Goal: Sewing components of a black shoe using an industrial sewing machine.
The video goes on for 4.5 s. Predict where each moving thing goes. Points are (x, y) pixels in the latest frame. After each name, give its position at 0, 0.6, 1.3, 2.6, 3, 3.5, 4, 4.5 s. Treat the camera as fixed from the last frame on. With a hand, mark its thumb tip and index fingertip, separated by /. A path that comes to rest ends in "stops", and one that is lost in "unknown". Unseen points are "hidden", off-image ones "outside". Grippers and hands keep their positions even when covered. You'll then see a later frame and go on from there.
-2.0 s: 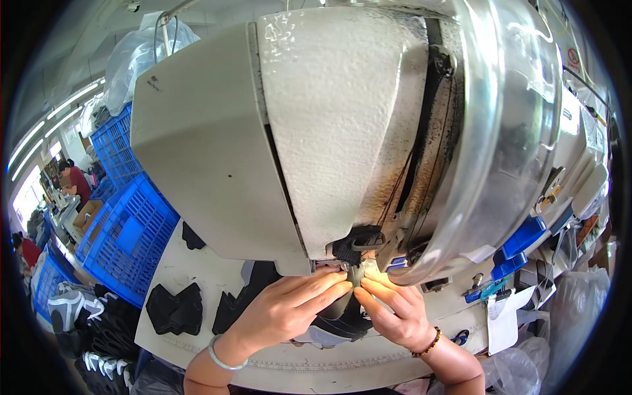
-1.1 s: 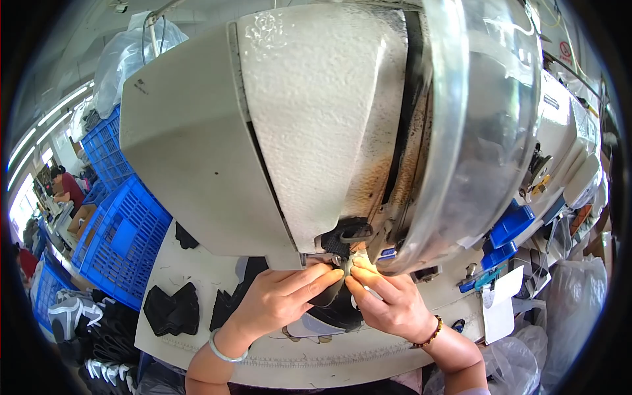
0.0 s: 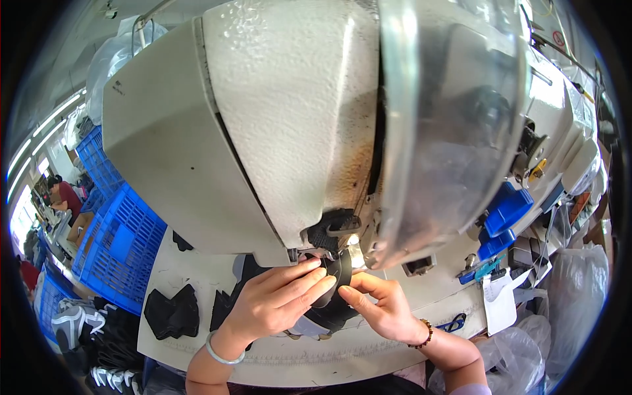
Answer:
black and grey shoe upper with strap: (331, 301) (342, 309) (343, 309) (346, 296) (345, 293) (346, 295) (344, 297) (347, 293)
left hand: (311, 291)/(330, 277) (316, 288)/(329, 268) (299, 306)/(327, 282) (308, 286)/(329, 275) (303, 287)/(327, 275) (293, 293)/(326, 275) (313, 270)/(308, 263) (312, 276)/(332, 270)
right hand: (339, 293)/(335, 287) (347, 290)/(346, 280) (354, 279)/(344, 284) (398, 177)/(400, 170) (400, 192)/(402, 185) (406, 184)/(411, 172) (430, 289)/(429, 281) (420, 248)/(426, 233)

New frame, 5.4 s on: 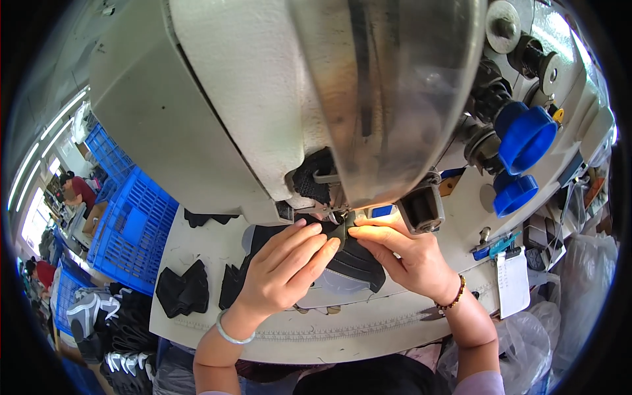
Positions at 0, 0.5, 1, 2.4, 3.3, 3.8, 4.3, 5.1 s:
black and grey shoe upper with strap: (348, 262) (346, 263) (349, 263) (355, 243) (319, 241) (318, 263) (330, 266) (341, 283)
left hand: (324, 251)/(334, 239) (322, 249)/(326, 232) (320, 264)/(335, 244) (313, 264)/(326, 240) (308, 221)/(313, 218) (314, 238)/(318, 247) (326, 259)/(324, 254) (337, 268)/(346, 261)
right hand: (365, 247)/(354, 232) (364, 245)/(355, 231) (363, 246)/(354, 234) (357, 278)/(340, 255) (368, 261)/(341, 254) (387, 246)/(361, 239) (383, 247)/(363, 239) (388, 240)/(368, 240)

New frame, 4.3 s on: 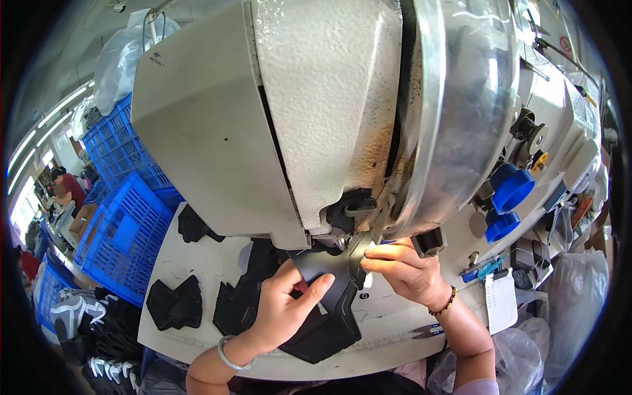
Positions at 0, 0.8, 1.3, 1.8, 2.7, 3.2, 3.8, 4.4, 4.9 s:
black and grey shoe upper with strap: (331, 286) (341, 303) (342, 298) (334, 270) (331, 258) (329, 255) (329, 263) (392, 261) (372, 284)
left hand: (327, 280)/(325, 276) (337, 289)/(347, 282) (335, 282)/(347, 270) (343, 305)/(347, 268) (315, 294)/(337, 262) (318, 278)/(334, 256) (310, 274)/(333, 254) (294, 237)/(301, 219) (238, 221)/(222, 205)
right hand: (379, 270)/(363, 262) (385, 264)/(368, 263) (389, 258)/(377, 258) (384, 252)/(363, 248) (399, 262)/(364, 252) (396, 260)/(376, 248) (395, 264)/(371, 250) (434, 217)/(441, 197) (393, 279)/(359, 264)

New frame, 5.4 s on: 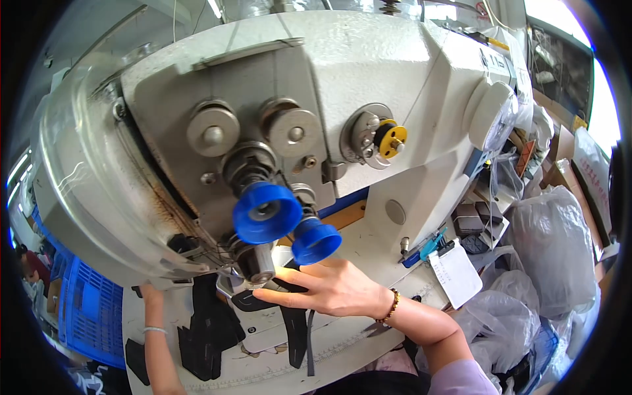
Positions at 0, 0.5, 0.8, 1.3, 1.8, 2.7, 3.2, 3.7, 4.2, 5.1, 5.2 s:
black and grey shoe upper with strap: (288, 301) (284, 294) (281, 297) (286, 294) (289, 295) (294, 295) (294, 301) (281, 302) (287, 307) (300, 309) (300, 308)
black shoe panel with logo: (146, 290) (261, 315) (261, 322) (262, 318) (259, 314) (260, 312) (258, 314) (249, 309) (242, 305) (242, 295) (241, 292)
left hand: (156, 271)/(152, 262) (258, 335)/(273, 330) (254, 322)/(267, 311) (249, 319)/(261, 299) (238, 316)/(254, 290) (240, 313)/(256, 286) (243, 311)/(256, 291) (249, 343)/(253, 297) (257, 312)/(263, 293) (257, 316)/(266, 301) (258, 312)/(266, 301)
right hand: (304, 292)/(259, 288) (325, 291)/(269, 281) (332, 292)/(280, 280) (336, 287)/(285, 280) (330, 283)/(282, 277) (335, 288)/(284, 278) (338, 297)/(287, 283) (326, 312)/(284, 283) (310, 358)/(294, 288) (287, 295)/(275, 283) (287, 295)/(275, 282)

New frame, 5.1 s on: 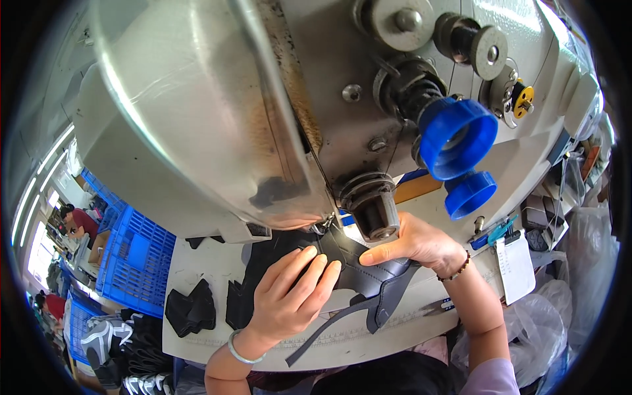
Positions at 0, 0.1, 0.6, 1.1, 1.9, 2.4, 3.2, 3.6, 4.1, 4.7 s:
black and grey shoe upper with strap: (370, 276) (371, 276) (368, 278) (360, 286) (350, 261) (341, 257) (338, 250) (337, 253) (337, 256) (336, 260)
black shoe panel with logo: (311, 255) (310, 252) (309, 256) (311, 256) (311, 251) (305, 252) (305, 258) (309, 281) (295, 274) (295, 275)
left hand: (322, 279)/(338, 264) (324, 275)/(338, 263) (328, 274)/(338, 267) (314, 264)/(331, 262) (300, 261)/(317, 241) (307, 263)/(320, 240) (316, 285)/(325, 246) (313, 288)/(326, 258) (305, 267)/(309, 241) (303, 265)/(309, 240)
right hand: (361, 260)/(349, 245) (360, 260)/(348, 245) (370, 249)/(391, 219) (370, 259)/(388, 250) (350, 283)/(363, 241) (359, 279)/(339, 247) (387, 240)/(363, 237) (378, 221)/(361, 218) (383, 240)/(354, 239) (358, 243)/(341, 229)

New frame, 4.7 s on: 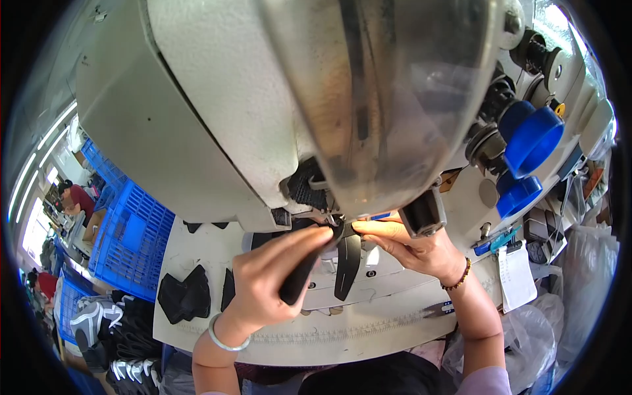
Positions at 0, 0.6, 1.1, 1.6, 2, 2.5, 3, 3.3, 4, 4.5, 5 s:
black and grey shoe upper with strap: (348, 255) (347, 252) (349, 250) (349, 245) (345, 248) (346, 244) (347, 239) (342, 240) (338, 239) (339, 234) (338, 233)
black shoe panel with logo: (304, 269) (320, 280) (325, 277) (327, 269) (322, 269) (326, 262) (325, 255) (322, 252) (318, 252) (320, 244) (322, 240)
left hand: (313, 258)/(322, 232) (319, 283)/(337, 244) (325, 284)/(338, 256) (322, 279)/(337, 242) (330, 270)/(339, 260) (334, 268)/(338, 266) (331, 254)/(338, 251) (329, 254)/(337, 243) (332, 257)/(340, 252) (334, 256)/(339, 243) (339, 252)/(339, 239)
right hand: (370, 239)/(356, 223) (373, 239)/(356, 223) (382, 248)/(351, 236) (385, 238)/(355, 224) (370, 261)/(355, 255) (368, 268)/(352, 254) (366, 262)/(352, 256) (369, 259)/(352, 246) (363, 257)/(352, 246) (367, 252)/(354, 230) (393, 199)/(378, 195)

